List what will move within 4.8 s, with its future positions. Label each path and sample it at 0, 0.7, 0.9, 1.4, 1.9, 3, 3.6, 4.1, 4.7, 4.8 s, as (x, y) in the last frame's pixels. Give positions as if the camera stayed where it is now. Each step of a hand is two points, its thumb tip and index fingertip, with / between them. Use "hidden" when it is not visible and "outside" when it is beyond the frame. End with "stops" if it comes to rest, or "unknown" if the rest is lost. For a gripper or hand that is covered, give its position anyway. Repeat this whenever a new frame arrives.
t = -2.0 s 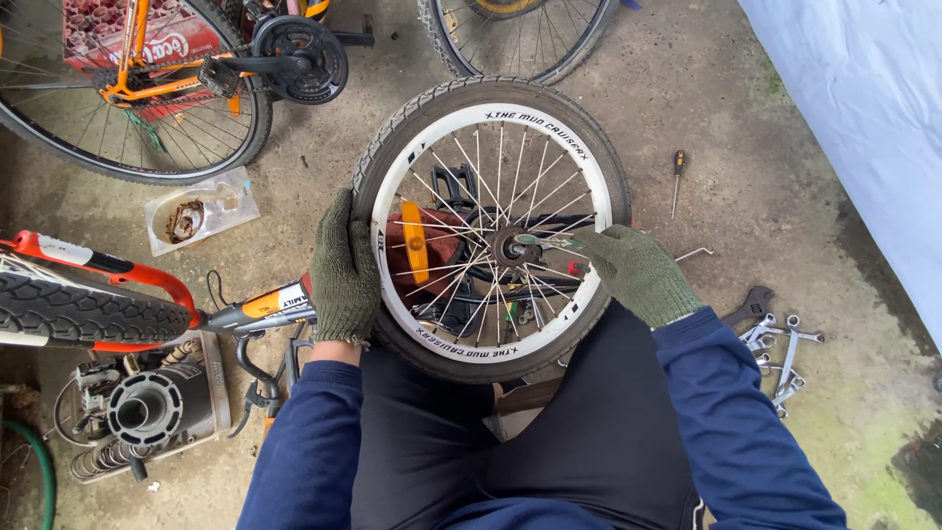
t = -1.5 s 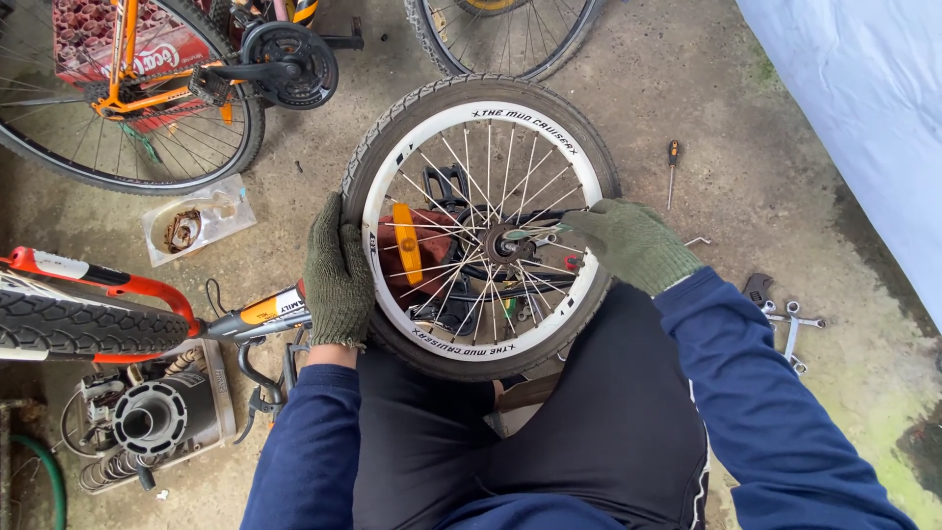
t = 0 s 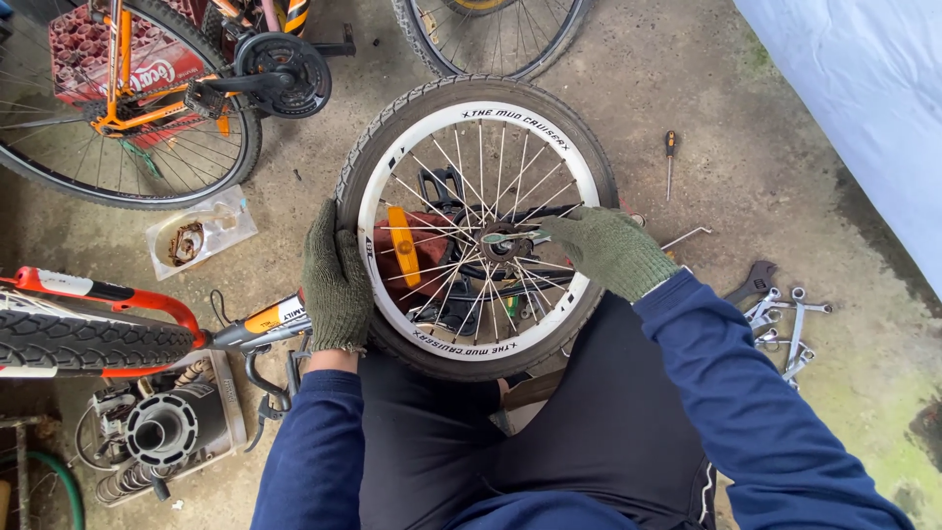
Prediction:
green and white toothbrush: (524, 236) (522, 281) (512, 279) (516, 281) (527, 284) (555, 267) (542, 285) (522, 302) (505, 322) (504, 313)
right hand: (568, 246)/(559, 236) (516, 314)/(526, 292) (497, 320)/(512, 304) (509, 326)/(529, 303) (526, 338)/(539, 299) (554, 312)/(559, 295) (545, 327)/(545, 310) (522, 343)/(524, 329) (514, 363)/(514, 352) (516, 350)/(516, 337)

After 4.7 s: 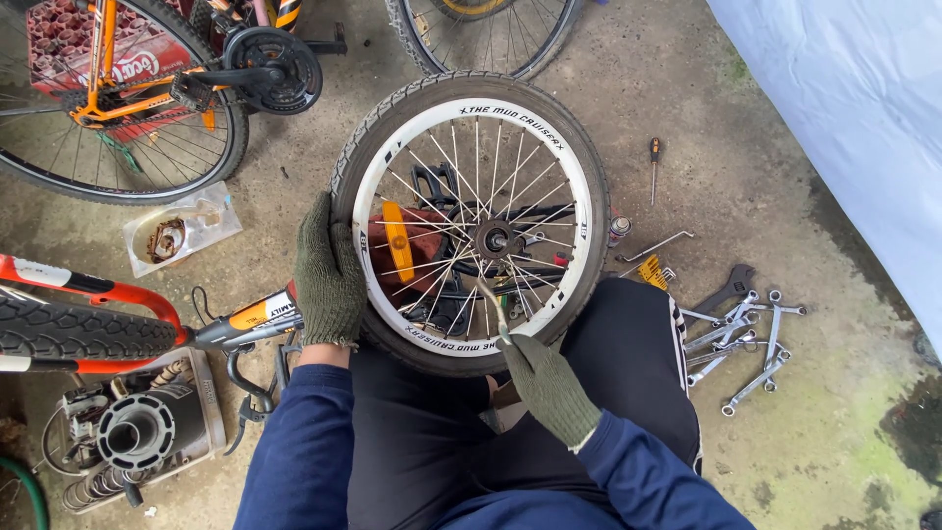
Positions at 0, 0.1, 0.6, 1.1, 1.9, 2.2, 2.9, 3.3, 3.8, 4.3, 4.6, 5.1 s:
green and white toothbrush: (499, 315) (499, 305) (517, 291) (512, 267) (523, 258) (558, 247) (543, 247) (520, 278) (512, 253) (514, 253) (522, 285) (512, 259)
right hand: (508, 354)/(508, 344) (510, 342)/(510, 330) (526, 327)/(534, 305) (513, 296)/(537, 287) (530, 294)/(538, 291) (564, 282)/(567, 286) (537, 294)/(545, 274) (522, 319)/(533, 308) (515, 296)/(523, 254) (522, 302)/(527, 258) (530, 324)/(533, 278) (522, 304)/(524, 259)

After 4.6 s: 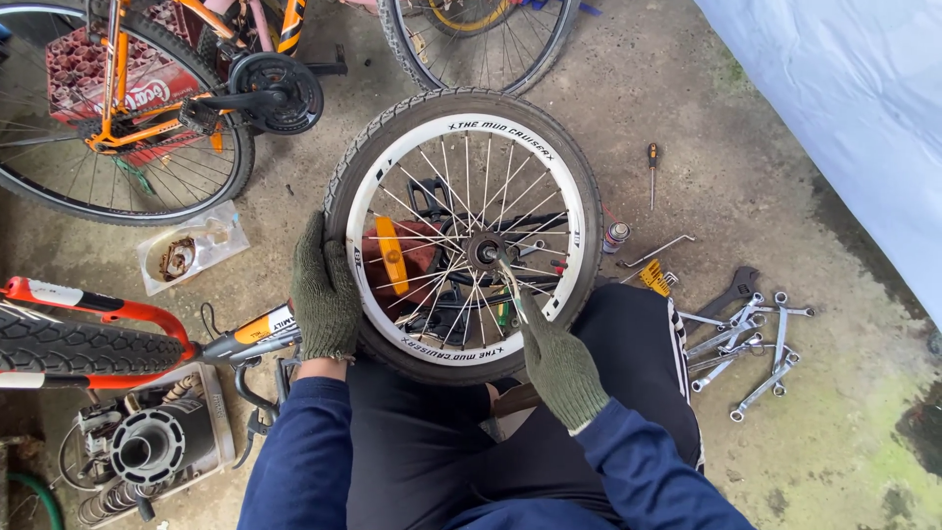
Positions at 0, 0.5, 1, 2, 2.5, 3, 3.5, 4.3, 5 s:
green and white toothbrush: (515, 294) (506, 269) (505, 269) (503, 268) (500, 266) (503, 269) (505, 268) (516, 279) (501, 264)
right hand: (525, 333)/(526, 288) (517, 314)/(517, 269) (514, 313)/(516, 280) (493, 303)/(506, 301) (497, 302)/(504, 283) (505, 308)/(512, 296) (510, 299)/(519, 289) (510, 312)/(529, 306) (502, 297)/(511, 286)

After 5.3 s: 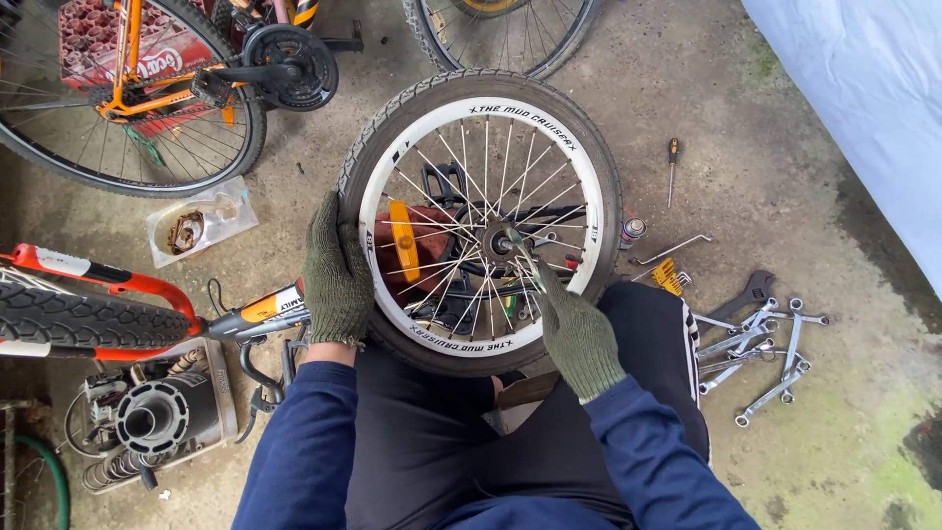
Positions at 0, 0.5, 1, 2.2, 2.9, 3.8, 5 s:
green and white toothbrush: (531, 266) (528, 266) (524, 266) (523, 277) (507, 302) (510, 267) (512, 271)
left hand: (351, 224)/(330, 190) (360, 231)/(337, 197) (370, 236)/(335, 198) (347, 215)/(333, 185) (349, 226)/(333, 195) (350, 221)/(338, 189) (343, 226)/(343, 199)
right hand: (526, 298)/(545, 290) (524, 306)/(530, 274) (518, 308)/(530, 275) (523, 319)/(536, 274) (505, 349)/(512, 311) (520, 310)/(532, 297) (510, 316)/(530, 307)

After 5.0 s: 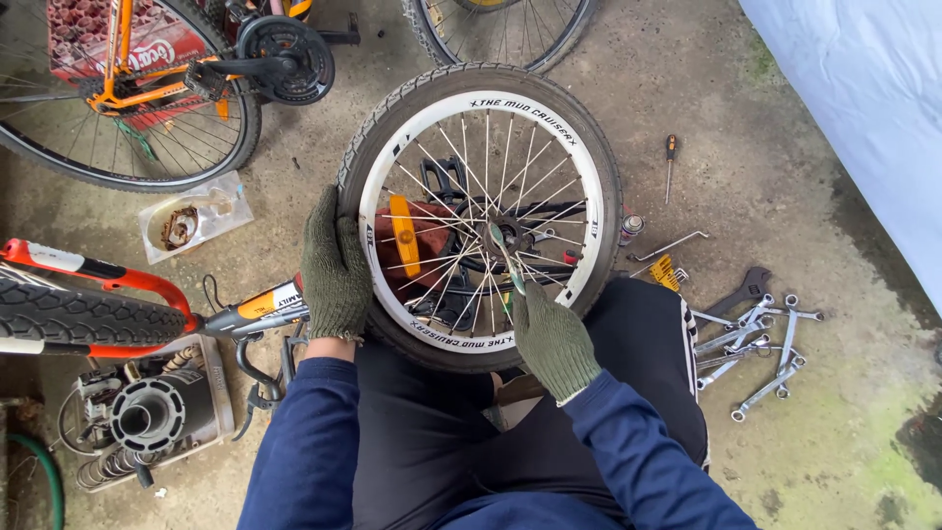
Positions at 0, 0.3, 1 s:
green and white toothbrush: (511, 265) (538, 290) (528, 289)
right hand: (509, 311)/(529, 301) (546, 333)/(556, 328) (538, 326)/(551, 313)

